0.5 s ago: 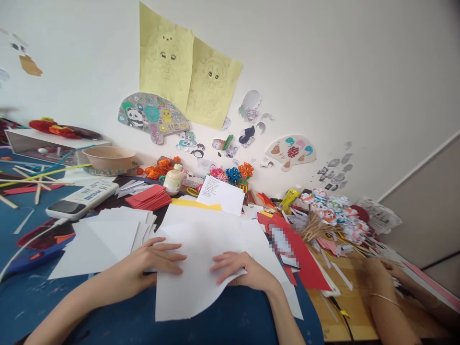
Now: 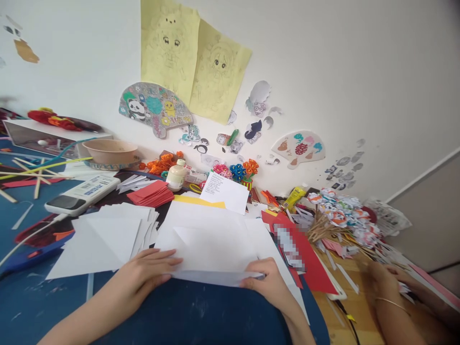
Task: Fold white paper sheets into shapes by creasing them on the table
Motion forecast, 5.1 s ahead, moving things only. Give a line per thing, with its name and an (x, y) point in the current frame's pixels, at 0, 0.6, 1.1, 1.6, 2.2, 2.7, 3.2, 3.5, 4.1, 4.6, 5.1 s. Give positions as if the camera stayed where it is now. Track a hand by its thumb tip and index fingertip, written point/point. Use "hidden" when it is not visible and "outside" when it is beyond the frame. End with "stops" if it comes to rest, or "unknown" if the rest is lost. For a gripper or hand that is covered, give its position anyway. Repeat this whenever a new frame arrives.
white paper sheet: (213, 259) (212, 247) (212, 247) (211, 247) (209, 247) (208, 247) (207, 248) (211, 246) (212, 246) (212, 246) (208, 246)
left hand: (170, 275)/(182, 270) (191, 265)/(218, 251) (192, 267)/(225, 252) (194, 271)/(223, 261) (204, 271)/(224, 259) unknown
right hand: (238, 281)/(243, 288) (231, 240)/(236, 249) (239, 258)/(231, 247) (239, 259)/(234, 244) (237, 258)/(236, 235) (237, 257)/(236, 235) (236, 259)/(233, 238) (235, 258)/(230, 239) (233, 260)/(227, 240) (233, 259)/(226, 238) (239, 254)/(237, 236)

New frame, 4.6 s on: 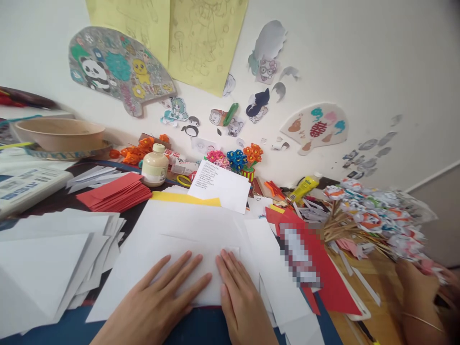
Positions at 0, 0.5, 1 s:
left hand: (185, 297)/(215, 278) (175, 302)/(219, 290) (174, 299)/(217, 285)
right hand: (227, 287)/(217, 257) (236, 278)/(233, 251) (245, 276)/(240, 257)

